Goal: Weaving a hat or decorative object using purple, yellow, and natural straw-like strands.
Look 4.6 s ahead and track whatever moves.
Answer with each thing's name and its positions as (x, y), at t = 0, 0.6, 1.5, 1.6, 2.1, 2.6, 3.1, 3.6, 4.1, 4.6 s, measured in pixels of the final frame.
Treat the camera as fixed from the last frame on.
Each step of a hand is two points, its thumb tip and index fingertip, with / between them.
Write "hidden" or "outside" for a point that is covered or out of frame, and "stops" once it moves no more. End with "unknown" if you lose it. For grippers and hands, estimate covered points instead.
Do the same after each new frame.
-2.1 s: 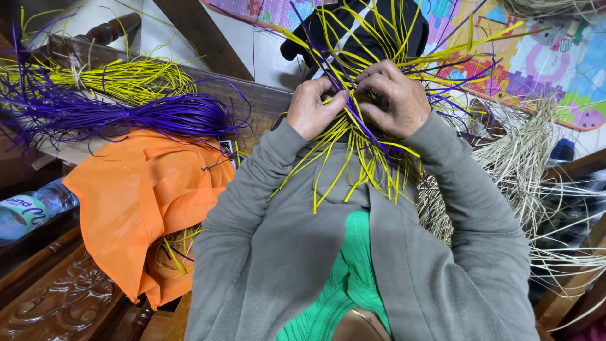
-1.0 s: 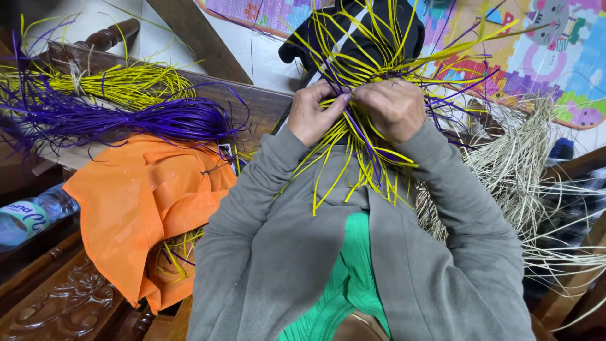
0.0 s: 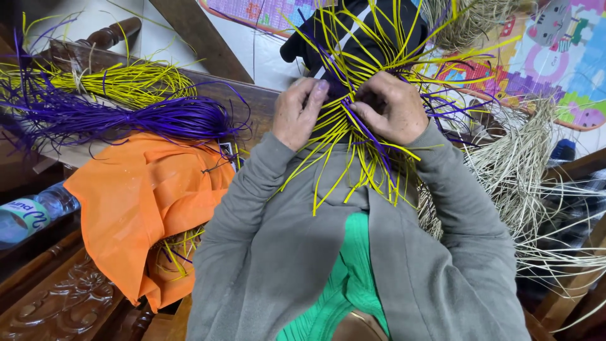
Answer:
left hand: (325, 86)/(324, 89) (253, 60)/(268, 79) (315, 82)/(311, 97) (328, 92)/(318, 97) (335, 101)/(332, 98) (339, 106)/(335, 103) (287, 80)/(274, 61) (337, 104)/(334, 102) (338, 105)/(336, 100) (337, 103)/(339, 99)
right hand: (353, 106)/(362, 94) (354, 105)/(362, 94) (353, 106)/(363, 96) (354, 106)/(363, 96) (360, 104)/(364, 95) (358, 105)/(364, 93) (356, 106)/(363, 94) (354, 108)/(352, 98) (346, 108)/(344, 97) (353, 112)/(347, 104)

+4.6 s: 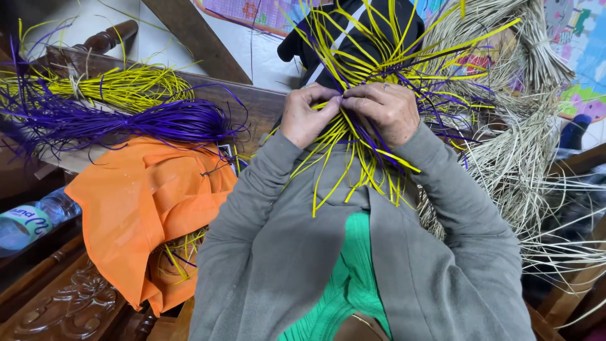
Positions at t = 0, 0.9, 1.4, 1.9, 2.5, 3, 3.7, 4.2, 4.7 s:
left hand: (337, 101)/(339, 96) (339, 100)/(339, 96) (342, 104)/(336, 100) (341, 85)/(333, 101) (335, 102)/(333, 100) (336, 105)/(334, 101) (325, 100)/(325, 97) (318, 172)/(312, 146) (316, 181)/(315, 155)
right hand: (353, 110)/(347, 102) (356, 114)/(351, 104) (347, 93)/(350, 81) (339, 129)/(359, 119) (356, 116)/(361, 105) (349, 107)/(343, 98) (342, 123)/(353, 104) (381, 103)/(380, 98) (400, 101)/(395, 95)

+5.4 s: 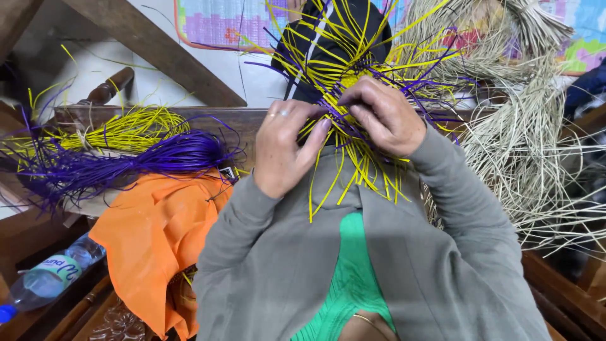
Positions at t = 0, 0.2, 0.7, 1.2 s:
left hand: (324, 125)/(319, 114) (330, 125)/(326, 116) (266, 144)/(262, 141) (263, 120)/(258, 111)
right hand: (355, 110)/(345, 102) (342, 123)/(334, 115) (346, 96)/(349, 88) (327, 96)/(332, 87)

